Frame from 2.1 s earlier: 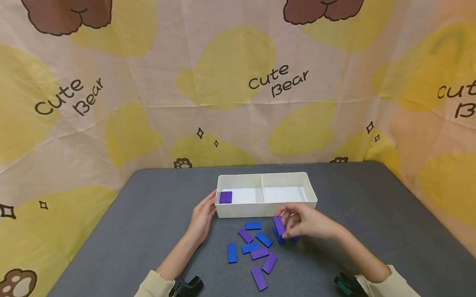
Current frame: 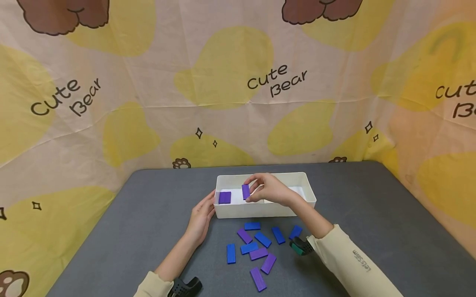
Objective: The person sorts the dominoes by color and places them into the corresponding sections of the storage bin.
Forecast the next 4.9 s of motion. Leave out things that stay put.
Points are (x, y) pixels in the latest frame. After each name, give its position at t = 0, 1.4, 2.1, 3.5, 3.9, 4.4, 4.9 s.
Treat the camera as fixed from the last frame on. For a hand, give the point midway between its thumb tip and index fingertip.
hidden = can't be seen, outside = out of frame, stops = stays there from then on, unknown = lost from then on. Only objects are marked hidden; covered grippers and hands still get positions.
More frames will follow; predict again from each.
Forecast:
purple domino: (245, 191) (234, 192) (233, 194) stops
right hand: (243, 194) (231, 194) (230, 197) (231, 199) (231, 198) (231, 197) (233, 193)

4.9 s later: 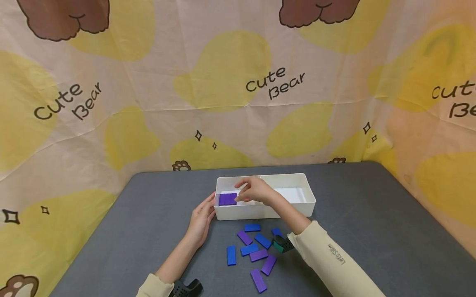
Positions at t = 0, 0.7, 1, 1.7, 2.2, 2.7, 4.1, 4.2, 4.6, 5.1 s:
purple domino: (269, 265) (269, 265) (269, 265) (269, 265) (269, 264) (270, 268) (270, 264) (269, 259) (259, 235) (247, 209)
right hand: (233, 194) (245, 202) (251, 212) (262, 249) (268, 259) (271, 264) (269, 266) (267, 261) (257, 238) (246, 213)

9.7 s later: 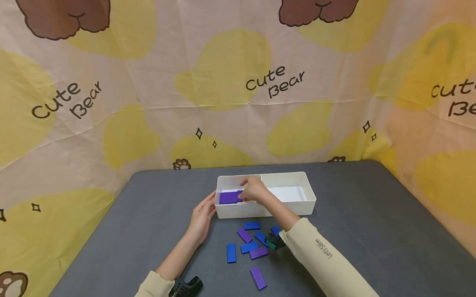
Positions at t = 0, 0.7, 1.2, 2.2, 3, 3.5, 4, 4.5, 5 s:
purple domino: (258, 278) (258, 278) (258, 278) (258, 278) (255, 266) (253, 217) (251, 193) stops
right hand: (237, 193) (239, 198) (247, 229) (256, 281) (254, 270) (251, 222) (248, 197) stops

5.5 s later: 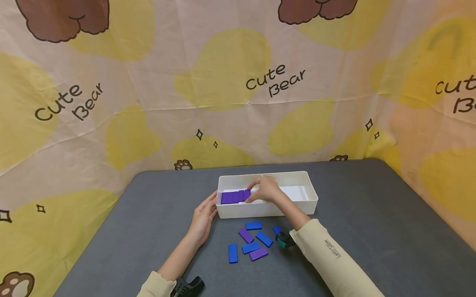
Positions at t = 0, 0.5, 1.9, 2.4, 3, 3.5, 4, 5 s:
right hand: (245, 197) (244, 198) (247, 198) (249, 189) (252, 201) (254, 229) (258, 250) (254, 266)

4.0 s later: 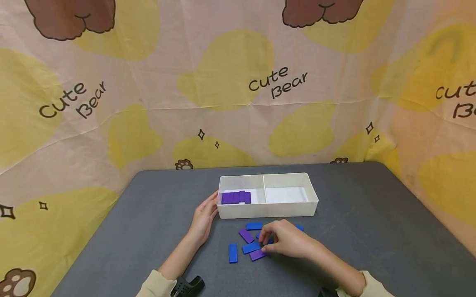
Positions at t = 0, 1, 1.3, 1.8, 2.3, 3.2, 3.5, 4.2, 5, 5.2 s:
purple domino: (258, 255) (256, 262) (257, 255) (256, 226) (256, 201) (256, 191) (256, 191) (254, 195) stops
right hand: (258, 250) (254, 265) (254, 257) (252, 229) (253, 204) (253, 193) (253, 194) (252, 197) stops

